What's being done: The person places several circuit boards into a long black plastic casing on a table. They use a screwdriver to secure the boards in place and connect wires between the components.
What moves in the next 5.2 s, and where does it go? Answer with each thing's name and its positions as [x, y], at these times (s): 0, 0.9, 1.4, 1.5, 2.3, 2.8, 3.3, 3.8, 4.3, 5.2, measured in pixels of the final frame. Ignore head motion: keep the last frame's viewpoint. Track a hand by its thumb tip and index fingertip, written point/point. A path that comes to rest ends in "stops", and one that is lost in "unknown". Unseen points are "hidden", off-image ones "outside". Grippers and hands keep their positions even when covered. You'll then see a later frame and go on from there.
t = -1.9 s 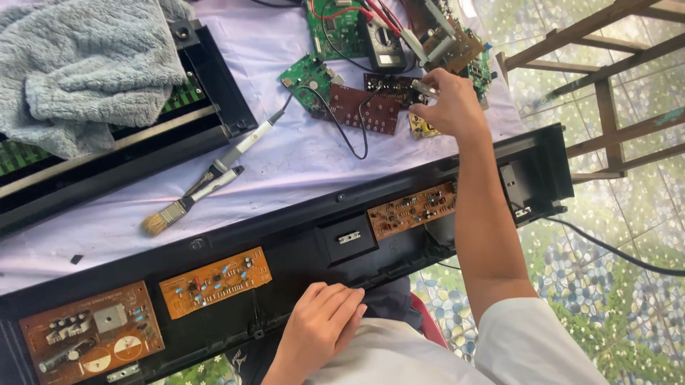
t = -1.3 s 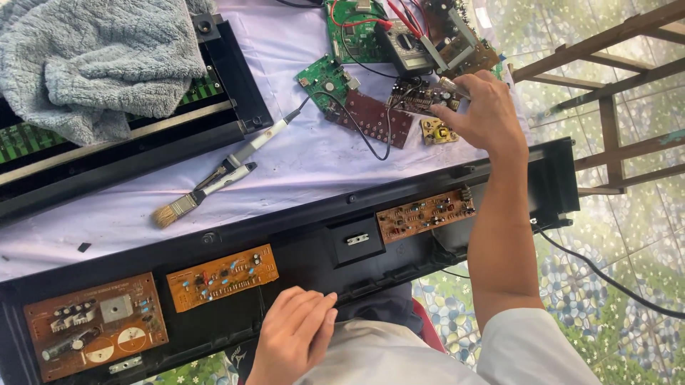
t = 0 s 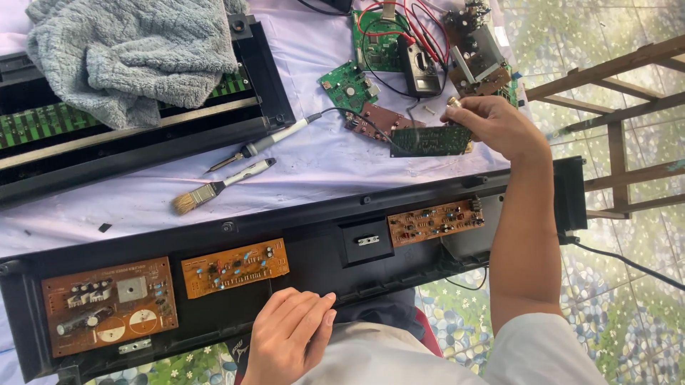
dark maroon circuit board with capacitors: [430, 140] [314, 238] [325, 246] [325, 245] [318, 250] [315, 252] [317, 251] [313, 252] [307, 252] [303, 253]
small orange circuit board: [234, 268] [234, 268] [236, 266] [235, 266] [227, 269] [226, 269] [226, 269] [223, 269] [218, 269] [213, 270]
small clear-handled screwdriver: [456, 104] [345, 264] [354, 271] [353, 272] [341, 271] [364, 253] [360, 258] [351, 264] [344, 265] [340, 264]
left hand: [331, 312]/[332, 300] [272, 290]/[264, 269] [260, 283]/[253, 266] [259, 284]/[251, 265] [264, 292]/[257, 269] [273, 290]/[268, 271] [283, 284]/[279, 261] [282, 284]/[281, 262] [278, 288]/[276, 262] [275, 288]/[273, 263]
right hand: [448, 109]/[447, 128] [345, 256]/[333, 259] [363, 261]/[346, 264] [362, 261]/[346, 264] [344, 266]/[338, 262] [348, 272]/[349, 239] [351, 265]/[348, 243] [345, 265]/[334, 246] [340, 264]/[330, 246] [334, 267]/[324, 250]

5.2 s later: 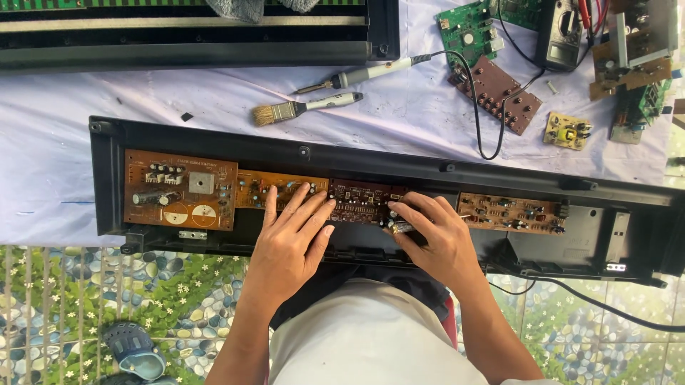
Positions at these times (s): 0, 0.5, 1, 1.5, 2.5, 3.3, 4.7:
dark maroon circuit board with capacitors: [367, 203] [366, 203] [379, 204] [383, 205] [406, 210] [407, 209] [423, 241]
small orange circuit board: [278, 191] [279, 191] [281, 195] [285, 199] [292, 193] [293, 198] [304, 198]
small clear-handled screwdriver: [402, 226] [403, 226] [414, 229] [419, 233] [449, 244] [451, 243] [475, 269]
left hand: [334, 228]/[336, 203] [333, 227]/[336, 204] [336, 229]/[339, 205] [334, 229]/[336, 205] [338, 225]/[342, 198] [310, 214]/[315, 190] [314, 210]/[338, 198]
right hand: [394, 227]/[391, 207] [393, 226]/[388, 205] [407, 227]/[403, 207] [408, 229]/[406, 209] [429, 237]/[436, 214] [429, 232]/[438, 210] [449, 266]/[459, 241]

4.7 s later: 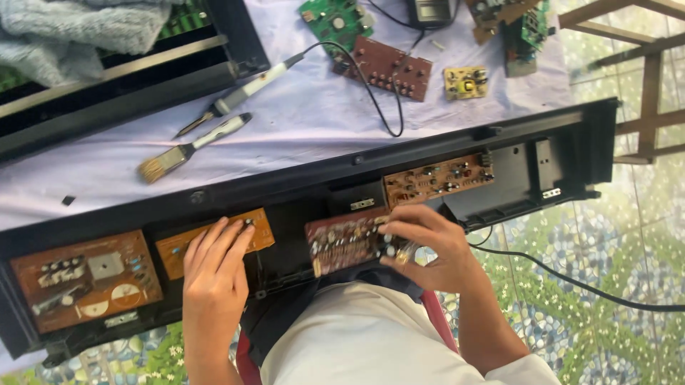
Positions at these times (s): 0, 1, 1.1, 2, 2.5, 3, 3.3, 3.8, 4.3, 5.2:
dark maroon circuit board with capacitors: [350, 242] [522, 171] [523, 170] [514, 171] [514, 174] [512, 175] [512, 175] [512, 176] [508, 176] [506, 174]
small clear-handled screwdriver: [406, 252] [546, 212] [546, 211] [548, 207] [566, 210] [559, 211] [562, 207] [562, 199] [563, 197] [550, 198]
right hand: [383, 257]/[381, 231] [516, 203]/[541, 193] [515, 201]/[540, 192] [510, 204]/[530, 191] [542, 205]/[551, 188] [541, 207]/[540, 196] [543, 204]/[539, 196] [535, 198]/[537, 197] [542, 195]/[537, 192] [525, 190]/[528, 193]

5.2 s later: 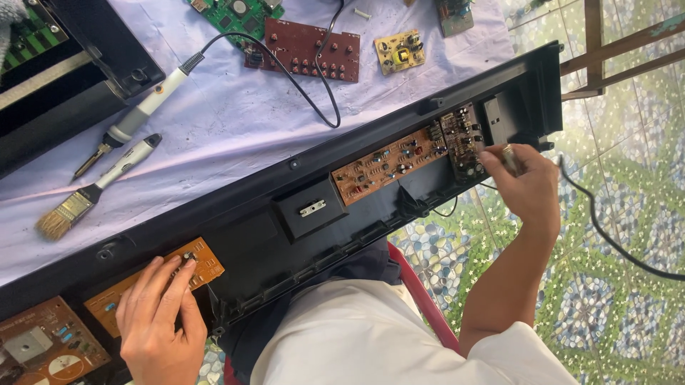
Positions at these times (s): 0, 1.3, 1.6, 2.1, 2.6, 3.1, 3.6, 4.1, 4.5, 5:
small orange circuit board: [155, 287] [156, 285] [155, 285] [151, 290] [149, 291] [144, 293] [134, 294] [133, 295] [155, 286] [148, 292]
circuit board with metal heat sinks: outside outside outside outside outside outside [237, 266] [228, 270] [212, 283] [260, 253]
small clear-handled screwdriver: [511, 159] [458, 152] [472, 139] [503, 19] outside [376, 58] [269, 233] [248, 246] [289, 229] [323, 213]
left hand: [175, 279]/[192, 263] [179, 277]/[191, 261] [176, 276]/[191, 261] [180, 281]/[191, 263] [179, 283]/[189, 261] [179, 288]/[183, 263] [167, 295]/[177, 268] [172, 293]/[176, 271] [190, 289]/[195, 265] [192, 275]/[205, 249]
right hand: [485, 156]/[488, 157] [440, 153]/[448, 134] [445, 143]/[464, 113] [476, 30]/[509, 12] outside outside [279, 279]/[242, 222] [264, 277]/[227, 230] [289, 276]/[255, 212] [310, 259]/[295, 192]

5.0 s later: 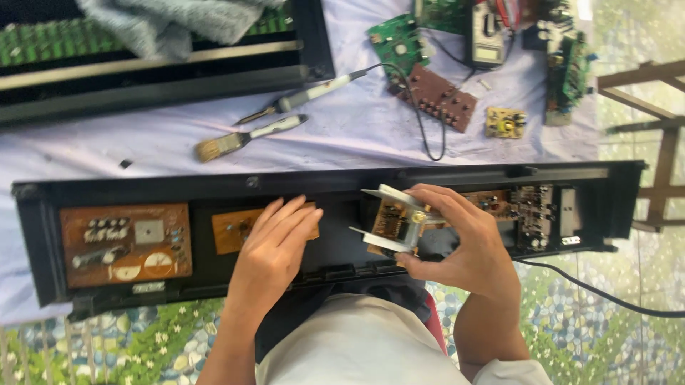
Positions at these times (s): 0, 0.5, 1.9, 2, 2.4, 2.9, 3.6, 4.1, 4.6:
circuit board with metal heat sinks: [393, 221] [477, 75] outside outside [430, 21] [431, 27] stops
long dark green circuit board: [563, 66] [563, 66] [563, 66] [563, 66] [563, 66] [574, 22] [585, 23] [537, 61] [536, 61]
small clear-handled screwdriver: [427, 218] [485, 74] outside outside [598, 45] [554, 85] [577, 76] [528, 85] [572, 78]
left hand: [299, 230]/[318, 213] [292, 245]/[299, 232] [280, 238]/[287, 226] stops
right hand: [398, 253]/[413, 194] [452, 104]/[486, 60] outside outside [416, 33]/outside [533, 91]/[556, 104] [557, 78]/[558, 92] [501, 79]/[535, 81] [540, 69]/[553, 83]

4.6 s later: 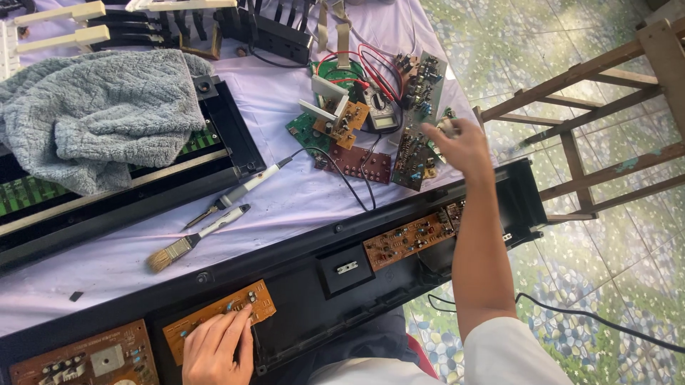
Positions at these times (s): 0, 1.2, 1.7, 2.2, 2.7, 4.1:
small orange circuit board: [219, 323] [219, 325] [218, 325] [213, 331] [212, 356] [197, 375]
long dark green circuit board: [420, 121] [417, 123] [444, 92] [423, 163] [356, 271] [304, 297]
small clear-handled screwdriver: [448, 127] hidden [496, 74] [454, 132] [350, 244] [294, 298]
left hand: [246, 320]/[250, 309] [246, 323]/[250, 309] [246, 321]/[248, 305] [253, 329]/[241, 293] [242, 329]/[239, 307] outside/[252, 377]
right hand: [423, 127]/[439, 132] [428, 96]/[438, 104] [473, 74]/[479, 83] [440, 147]/[441, 156] [338, 261]/[345, 263] [302, 332]/[274, 283]

